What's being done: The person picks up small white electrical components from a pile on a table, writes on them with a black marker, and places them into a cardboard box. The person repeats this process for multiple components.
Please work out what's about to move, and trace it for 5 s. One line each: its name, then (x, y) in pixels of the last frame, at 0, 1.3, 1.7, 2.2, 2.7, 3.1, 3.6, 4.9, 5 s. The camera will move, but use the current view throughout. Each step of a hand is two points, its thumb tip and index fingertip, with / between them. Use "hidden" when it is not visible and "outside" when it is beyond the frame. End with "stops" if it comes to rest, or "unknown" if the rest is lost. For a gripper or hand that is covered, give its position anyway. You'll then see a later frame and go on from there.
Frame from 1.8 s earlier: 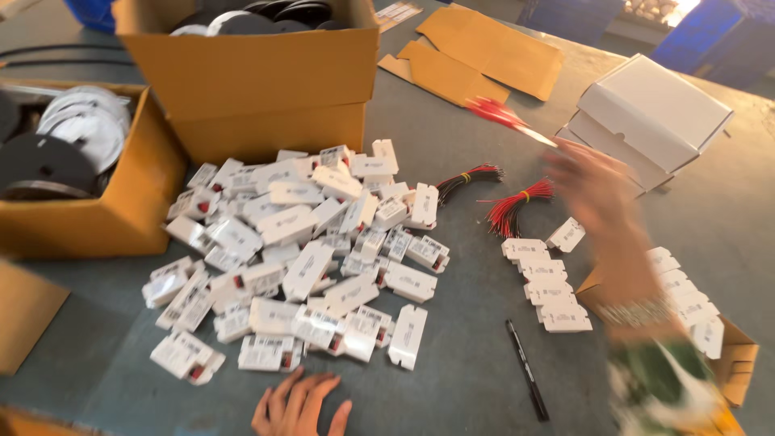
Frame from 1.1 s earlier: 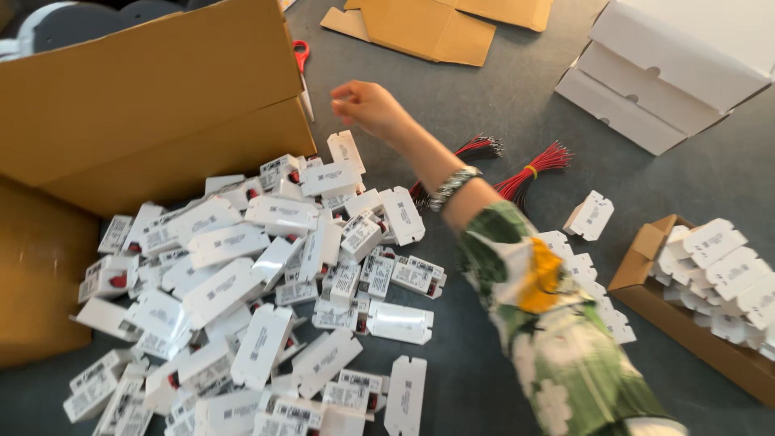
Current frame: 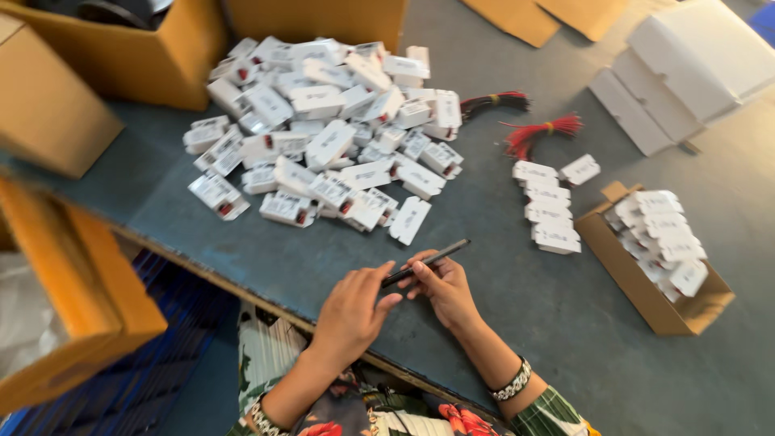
black marker pen: (424, 263) (413, 362) (409, 363) (402, 377) (399, 407) (579, 313) (465, 232) (460, 276) (461, 287)
small white electrical component: (409, 220) (409, 220) (409, 220) (409, 220) (409, 220) (409, 220) (409, 220) (409, 220) (393, 281)
small white electrical component: (420, 179) (420, 179) (420, 179) (420, 179) (420, 179) (420, 179) (420, 179) (432, 259) (432, 269)
left hand: (394, 297)/(388, 269) (385, 393)/(393, 367) (379, 396)/(383, 369) (364, 392)/(382, 370) (366, 410)/(379, 389) (281, 353)/(266, 337) (254, 312)/(251, 304) (349, 320)/(338, 293) (379, 311)/(374, 279)
right hand: (421, 262)/(414, 263) (445, 371)/(439, 339) (436, 371)/(426, 350) (425, 386)/(421, 367) (416, 412)/(409, 416) (567, 301)/(502, 294) (437, 214)/(443, 199) (432, 276)/(441, 250) (433, 287)/(441, 260)

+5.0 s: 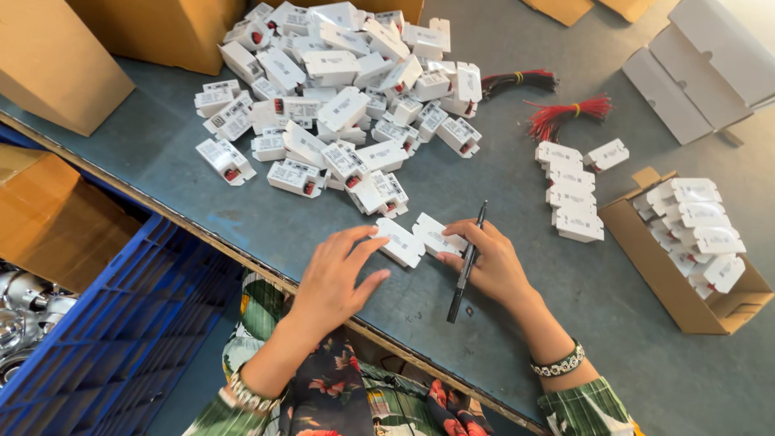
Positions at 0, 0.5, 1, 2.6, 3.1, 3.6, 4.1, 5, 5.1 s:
black marker pen: (467, 262) (459, 264) (431, 295) (437, 318) (437, 314) (452, 292) (483, 261) (499, 235) (494, 227)
small white electrical component: (398, 242) (415, 291) stops
small white electrical component: (438, 236) (433, 246) (425, 261) stops
small white electrical component: (368, 194) (368, 194) (394, 208) (441, 241) (441, 241) (438, 241) (435, 260) stops
small white electrical component: (390, 194) (390, 194) (390, 194) (390, 194) (390, 194) (390, 194) (391, 177) (433, 215) (433, 215)
left hand: (382, 276)/(378, 242) (384, 257)/(389, 217) (377, 215)/(418, 192) unknown
right hand: (439, 257)/(448, 230) (427, 259)/(439, 230) (403, 303)/(410, 260) (406, 300)/(413, 288) (406, 296)/(415, 284) (421, 271)/(432, 261) (461, 229)/(470, 221) (481, 199)/(491, 184) (476, 197)/(484, 180)

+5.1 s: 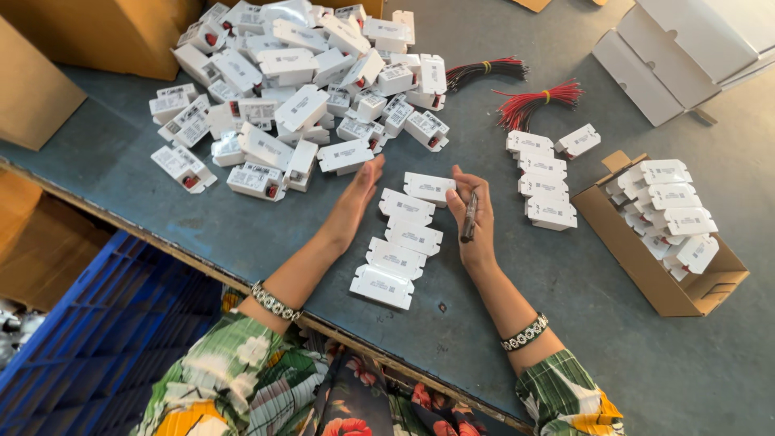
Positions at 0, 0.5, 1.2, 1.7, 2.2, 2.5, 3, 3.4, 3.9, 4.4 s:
black marker pen: (469, 216) (465, 222) (456, 180) (420, 196) (411, 223) (463, 218) (448, 323) (460, 361) stops
small white electrical component: (381, 287) (381, 287) (381, 287) (399, 293) (374, 315) (371, 320) (358, 319) (349, 305) stops
small white electrical component: (396, 258) (396, 258) (380, 254) (381, 269) (383, 286) stops
small white electrical component: (429, 188) (420, 194) (417, 195) (415, 190) (408, 208) (424, 216) stops
small white electrical component: (407, 207) (413, 212) (406, 207) (405, 209) (397, 231) (412, 238) stops
left hand: (372, 154)/(389, 143) (394, 168)/(405, 151) (439, 250)/(443, 242) (422, 297)/(425, 265) (359, 330)/(367, 296) (356, 340)/(359, 291) (359, 329)/(354, 303) (348, 320)/(358, 310) stops
right hand: (449, 187)/(456, 169) (446, 192)/(453, 178) (422, 151)/(429, 139) (396, 176)/(405, 156) (395, 219)/(404, 200) (449, 200)/(447, 175) (384, 317)/(385, 313) (379, 341)/(396, 340) (373, 335)/(393, 335) (373, 332)/(393, 332)

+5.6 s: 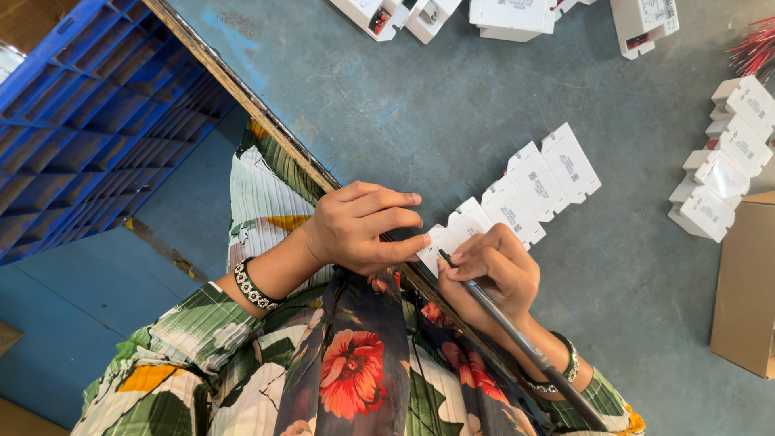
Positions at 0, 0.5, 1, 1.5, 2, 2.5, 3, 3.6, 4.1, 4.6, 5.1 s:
black marker pen: (523, 342) (520, 340) (518, 334) (521, 336) (521, 334) (548, 310) (543, 311) (544, 309) (550, 310) stops
left hand: (419, 246)/(427, 240) (419, 246)/(424, 240) (421, 248)/(423, 239) (421, 247)/(424, 239) (421, 249)/(423, 238) (439, 287)/(453, 213) (441, 276)/(451, 210) stops
right hand: (439, 257)/(461, 273) (435, 258)/(459, 274) (438, 256)/(460, 269) (440, 256)/(463, 269) (441, 260)/(460, 270) (465, 239)/(485, 249) (460, 241)/(480, 250) (463, 241)/(481, 249) stops

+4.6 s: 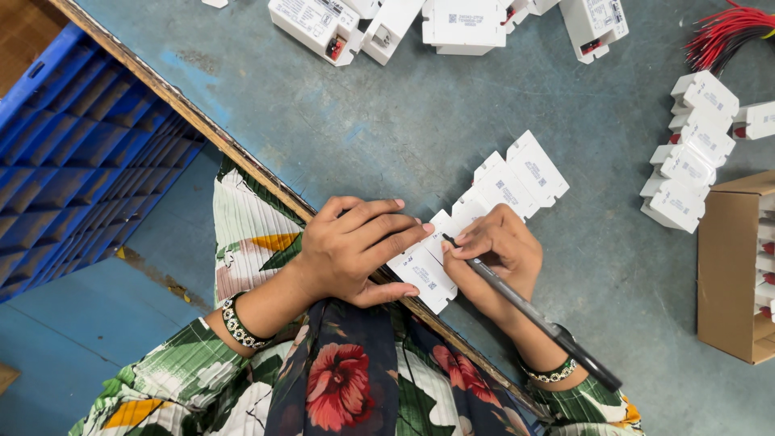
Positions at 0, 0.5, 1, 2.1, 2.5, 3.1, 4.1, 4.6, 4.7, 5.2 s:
black marker pen: (530, 311) (530, 314) (530, 309) (553, 291) (552, 291) (555, 289) stops
left hand: (420, 286)/(425, 223) (421, 285)/(426, 223) (421, 286)/(426, 224) (443, 290)/(448, 204) stops
right hand: (447, 249)/(462, 255) (445, 249)/(462, 257) (446, 244)/(464, 253) (467, 231)/(485, 239) (466, 230)/(483, 237) (467, 229)/(486, 237) (473, 227)/(491, 234) stops

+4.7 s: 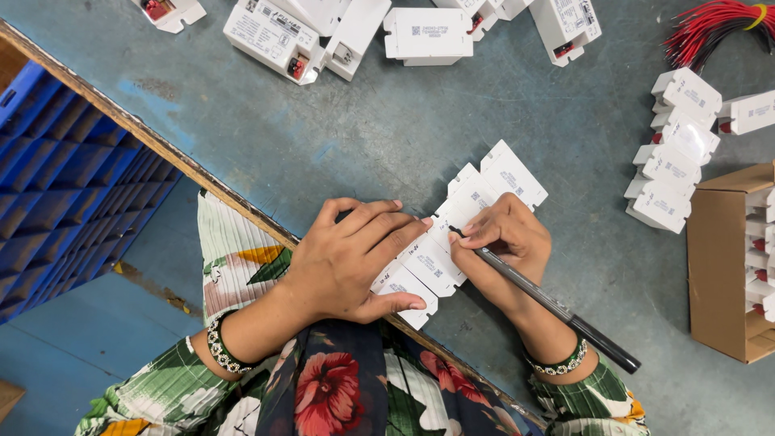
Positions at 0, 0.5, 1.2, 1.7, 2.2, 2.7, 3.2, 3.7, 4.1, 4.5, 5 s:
black marker pen: (544, 298) (542, 294) (558, 258) (552, 264) (554, 264) (557, 266) stops
left hand: (424, 305)/(423, 220) (423, 305)/(423, 220) (454, 268)/(452, 181) stops
right hand: (454, 237)/(472, 247) (454, 234)/(471, 242) (472, 205)/(487, 205) (468, 212)/(483, 216) (469, 213)/(482, 215) (472, 210)/(489, 217) (474, 210)/(492, 217) (471, 211)/(487, 218) (471, 209)/(488, 216) stops

